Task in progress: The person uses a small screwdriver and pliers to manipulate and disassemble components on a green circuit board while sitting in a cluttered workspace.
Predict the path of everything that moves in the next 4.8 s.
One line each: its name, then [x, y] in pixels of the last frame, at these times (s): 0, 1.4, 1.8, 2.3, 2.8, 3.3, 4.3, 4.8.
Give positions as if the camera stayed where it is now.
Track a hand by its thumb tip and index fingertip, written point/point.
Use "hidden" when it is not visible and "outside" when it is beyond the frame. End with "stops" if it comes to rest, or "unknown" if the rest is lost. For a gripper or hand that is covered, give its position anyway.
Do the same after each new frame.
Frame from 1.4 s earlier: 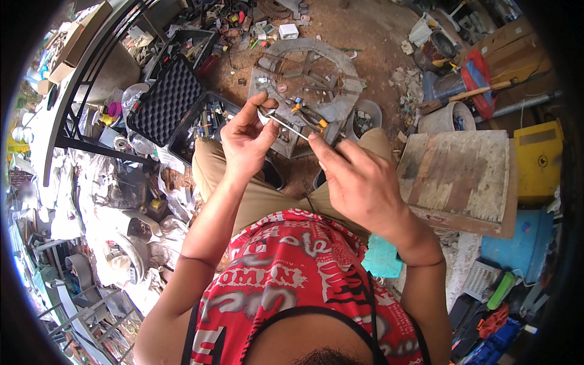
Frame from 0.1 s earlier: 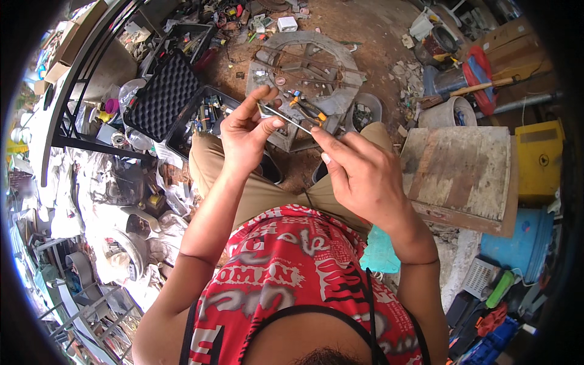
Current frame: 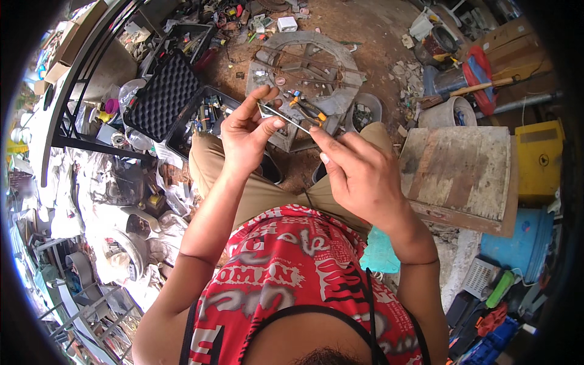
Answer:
screwdriver with black and yellow handle: [307, 131] [306, 131] [308, 122] [308, 111] [300, 122] [300, 123] [323, 94] [315, 114]
small green circuit board with silver connector: [266, 111] [269, 115] [268, 116] [293, 129] [289, 131] [290, 128] [279, 121] [243, 121]
left hand: [279, 118]/[263, 86] [281, 123]/[271, 91] [277, 124]/[269, 95] [298, 144]/[295, 107] [294, 143]/[285, 122] [296, 139]/[289, 115] [272, 129]/[275, 111] [231, 125]/[240, 114]
right hand: [334, 158]/[317, 131] [347, 155]/[324, 125] [340, 136]/[324, 118] [303, 129]/[307, 104] [300, 129]/[302, 118] [300, 130]/[302, 116] [307, 113]/[305, 109] [326, 125]/[326, 105]

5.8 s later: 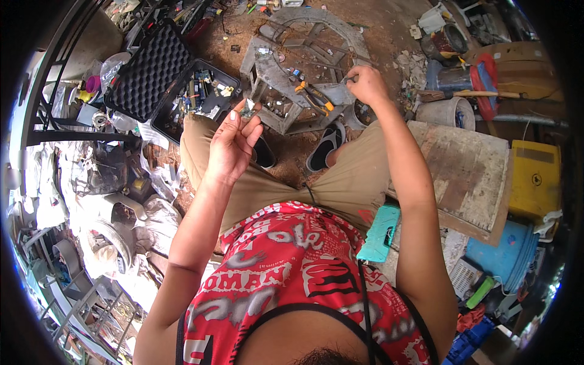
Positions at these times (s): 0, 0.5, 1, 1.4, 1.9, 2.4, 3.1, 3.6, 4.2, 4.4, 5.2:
screwdriver with black and yellow handle: [349, 80] [339, 82] [329, 84] stops
orange and black pliers: [312, 95] [309, 93] [318, 95] [324, 141] [316, 142] [323, 150] [327, 164] [322, 144] [313, 133] [309, 131] [362, 90]
small green circuit board with silver connector: [247, 109] [247, 112] [247, 111] [271, 114] [276, 121] [280, 122] [278, 137] [275, 108] [273, 112] [273, 114] [263, 118]
left hand: [231, 113]/[245, 102] [225, 114]/[249, 102] [226, 113]/[243, 101] [255, 118]/[261, 99] [268, 128]/[267, 103] [284, 134]/[273, 105] [275, 140]/[279, 103] [275, 116]/[270, 101] [278, 118]/[270, 106] [278, 120]/[271, 108] [260, 122]/[257, 108]
right hand: [349, 83]/[351, 75] [314, 100]/[322, 83] [326, 108]/[319, 107] [333, 152]/[329, 136] [333, 153]/[326, 133] [333, 155]/[331, 155] [352, 178]/[346, 180] [330, 163]/[316, 149] [322, 154]/[320, 137] [321, 153]/[319, 135] [353, 125]/[343, 121]

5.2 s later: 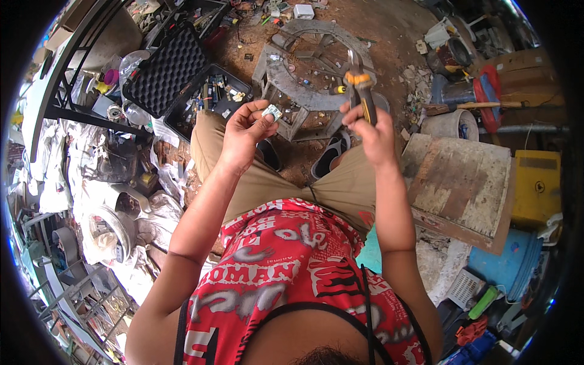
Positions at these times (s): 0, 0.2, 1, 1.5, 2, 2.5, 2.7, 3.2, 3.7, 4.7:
screwdriver with black and yellow handle: [332, 90] [332, 90] [332, 90] [332, 90] [332, 90] [332, 90] [341, 91] [372, 96] [349, 79] [331, 74]
orange and black pliers: [360, 87] [344, 80] [316, 93] [321, 95] stops
small green circuit board with silver connector: [271, 113] [271, 114] [271, 111] [327, 98] hidden hidden hidden hidden hidden hidden
small dark circuit board with metal port: hidden hidden hidden [277, 57] [277, 57] [277, 57] [275, 57] [275, 60] [289, 67] [296, 74]
left hand: [268, 116]/[266, 104] [266, 117]/[265, 106] [269, 112]/[267, 107] [322, 101]/[321, 94] [281, 78]/[280, 74] [270, 63]/[267, 52] [270, 64]/[267, 53] [273, 67]/[269, 63] [289, 78]/[285, 73] [296, 85]/[294, 79]
right hand: [353, 122]/[344, 118] [344, 96]/[331, 87] [315, 111]/[322, 98] [335, 100]/[331, 97] [399, 109]/[400, 110] [346, 97]/[345, 83] [352, 93]/[350, 86] [389, 103]/[389, 92] [345, 85]/[344, 76] [323, 79]/[326, 61]

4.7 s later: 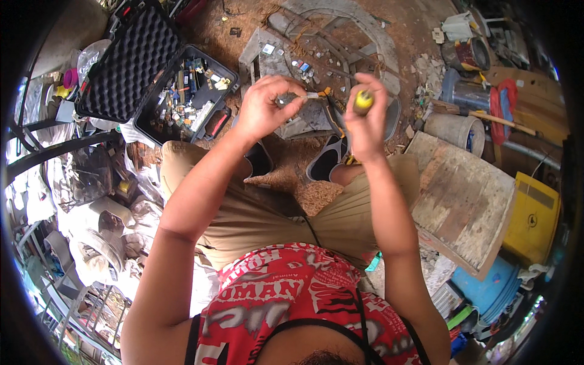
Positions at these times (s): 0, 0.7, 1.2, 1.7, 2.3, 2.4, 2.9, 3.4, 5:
screwdriver with black and yellow handle: [361, 103] [325, 70] [317, 72] [311, 68] [307, 72] [309, 70] [312, 69] [314, 72] [377, 159]
orange and black pliers: [332, 107] [332, 107] [332, 107] [332, 107] [332, 107] [332, 107] [376, 80] [397, 60] [344, 122]
small dark circuit board with metal port: [308, 96] [286, 93] [286, 93] [290, 91] [289, 92] [289, 92] [291, 91] [290, 90] [302, 109]
left hand: [302, 101]/[300, 93] [287, 95]/[287, 87] [288, 95]/[286, 88] [292, 93]/[289, 86] [294, 95]/[286, 90] [295, 95]/[286, 91] [295, 94]/[287, 89] [296, 94]/[288, 90] [304, 106]/[298, 90]
right hand: [346, 106]/[355, 78] [320, 73]/[337, 46] [313, 77]/[327, 49] [305, 73]/[316, 41] [350, 84]/[382, 55] [342, 106]/[370, 78] [375, 107]/[389, 76] [377, 98]/[406, 51] [392, 175]/[410, 162]

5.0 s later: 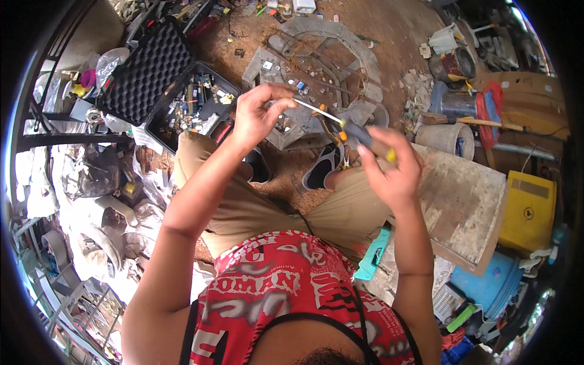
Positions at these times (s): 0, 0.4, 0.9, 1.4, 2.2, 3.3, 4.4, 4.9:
screwdriver with black and yellow handle: [343, 124] [345, 202] [347, 229] [340, 233] [336, 223] [346, 228] [340, 227] [340, 218]
small dark circuit board with metal port: [290, 99] [273, 150] [268, 186] [275, 191] [284, 187] [279, 193] [284, 189] [289, 178]
left hand: [294, 104]/[290, 92] [280, 158]/[278, 137] [270, 191]/[273, 174] [280, 190]/[278, 182] [280, 198]/[286, 160] [279, 197]/[274, 190] [283, 192]/[277, 187] [289, 190]/[286, 154]
right hand: [364, 149]/[375, 133] [357, 221]/[362, 202] [358, 242]/[356, 222] [344, 240]/[341, 222] [344, 233]/[341, 214] [361, 241]/[355, 227] [347, 239]/[346, 223] [350, 235]/[348, 218]

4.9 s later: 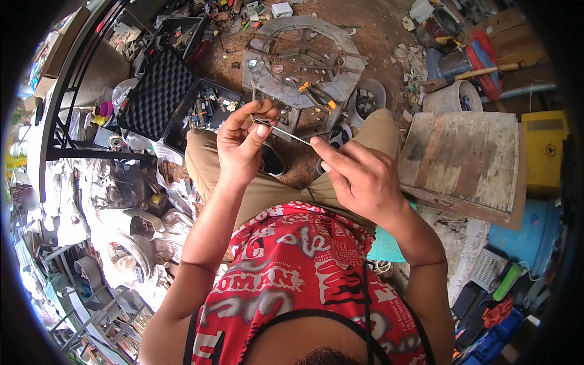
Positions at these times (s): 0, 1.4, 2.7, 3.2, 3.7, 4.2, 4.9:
screwdriver with black and yellow handle: [312, 145] [307, 147] [312, 135] [316, 142] [310, 139] [306, 140] [301, 140]
left hand: [263, 131]/[255, 104] [265, 130]/[257, 112] [275, 127]/[265, 101] [269, 128]/[261, 100] [272, 123]/[261, 105] [265, 124]/[254, 103] [270, 122]/[257, 106]
right hand: [331, 166]/[317, 140] [326, 168]/[308, 143] [334, 154]/[317, 133] [337, 160]/[320, 137] [333, 160]/[312, 135] [324, 163]/[310, 136] [322, 161]/[303, 138]

